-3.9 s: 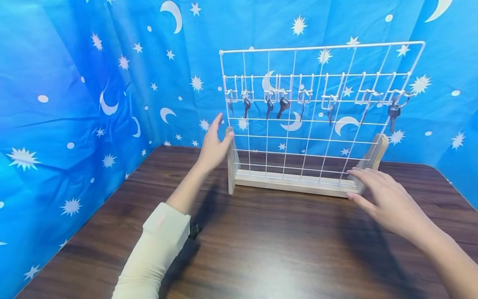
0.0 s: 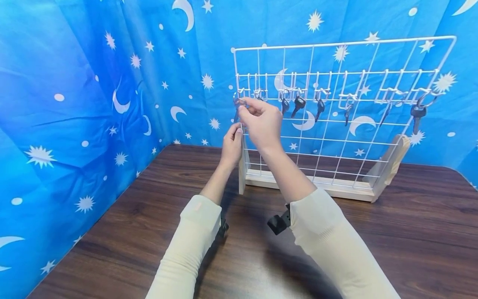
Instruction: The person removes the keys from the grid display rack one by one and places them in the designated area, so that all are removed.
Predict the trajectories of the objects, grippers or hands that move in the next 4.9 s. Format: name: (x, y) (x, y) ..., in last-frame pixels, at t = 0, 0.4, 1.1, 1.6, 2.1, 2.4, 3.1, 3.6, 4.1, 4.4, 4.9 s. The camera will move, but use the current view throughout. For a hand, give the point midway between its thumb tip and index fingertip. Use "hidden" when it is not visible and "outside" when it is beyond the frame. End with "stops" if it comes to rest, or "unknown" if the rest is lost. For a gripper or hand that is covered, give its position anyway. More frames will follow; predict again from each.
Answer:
small silver key on ring: (237, 110) (249, 119) (254, 156) (256, 175) (258, 200) (258, 210) stops
right hand: (245, 103) (253, 115) (257, 151) (261, 173) (263, 196) (262, 205) (262, 210) (263, 207) (260, 147) (263, 112) (259, 103)

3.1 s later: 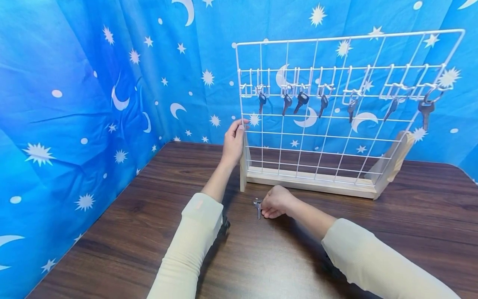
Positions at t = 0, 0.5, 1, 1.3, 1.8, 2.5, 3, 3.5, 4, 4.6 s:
silver key on ring: (262, 101) (262, 101) (262, 101) (262, 101) (260, 100) (262, 105) (260, 105) (265, 113) (268, 135) (278, 156)
right hand: (264, 207) (264, 204) (262, 144) (265, 108) (261, 99) (265, 101) (264, 101) (267, 110) (270, 132) (281, 152)

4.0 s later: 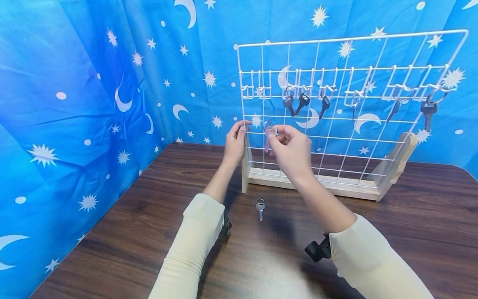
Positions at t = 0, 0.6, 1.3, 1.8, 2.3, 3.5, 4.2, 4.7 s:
silver key on ring: (270, 136) (280, 158) (281, 187) (278, 201) (276, 208) stops
right hand: (272, 133) (283, 154) (285, 184) (282, 197) (280, 206) (284, 185) (291, 106) (290, 103)

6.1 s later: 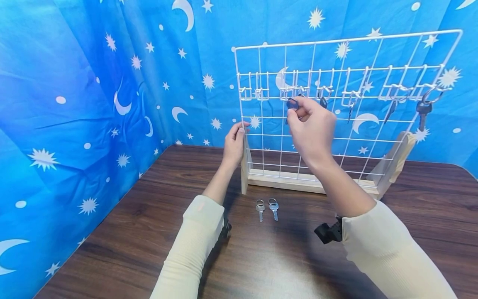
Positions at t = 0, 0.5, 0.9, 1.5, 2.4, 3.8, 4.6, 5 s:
silver key on ring: (292, 105) (294, 113) (296, 127) (298, 152) (291, 192) (287, 207) stops
right hand: (293, 103) (297, 110) (299, 124) (299, 149) (293, 189) (291, 206) stops

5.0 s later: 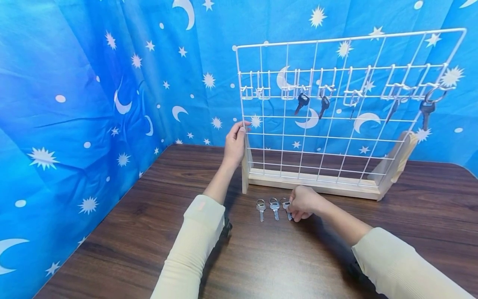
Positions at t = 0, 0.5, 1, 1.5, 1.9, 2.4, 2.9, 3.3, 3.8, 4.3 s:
square-headed metal key on ring: (302, 102) (302, 102) (302, 102) (302, 102) (303, 101) (302, 103) (303, 105) (304, 106) (304, 104) (310, 112)
right hand: (292, 208) (296, 201) (301, 166) (303, 117) (300, 105) (301, 104) (302, 104) (302, 107) (302, 105) (308, 113)

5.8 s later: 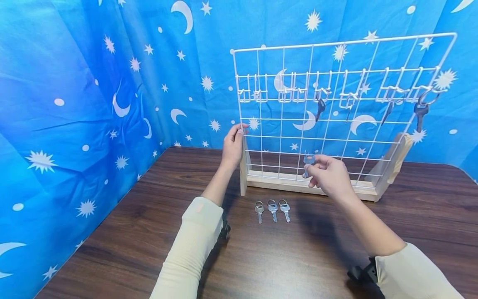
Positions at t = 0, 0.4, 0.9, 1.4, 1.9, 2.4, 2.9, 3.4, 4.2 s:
square-headed metal key on ring: (308, 164) (306, 177) (303, 190) (297, 204) (296, 209) stops
right hand: (309, 165) (307, 178) (305, 194) (298, 205) (298, 210) (301, 211) (304, 210) (317, 166) (319, 107)

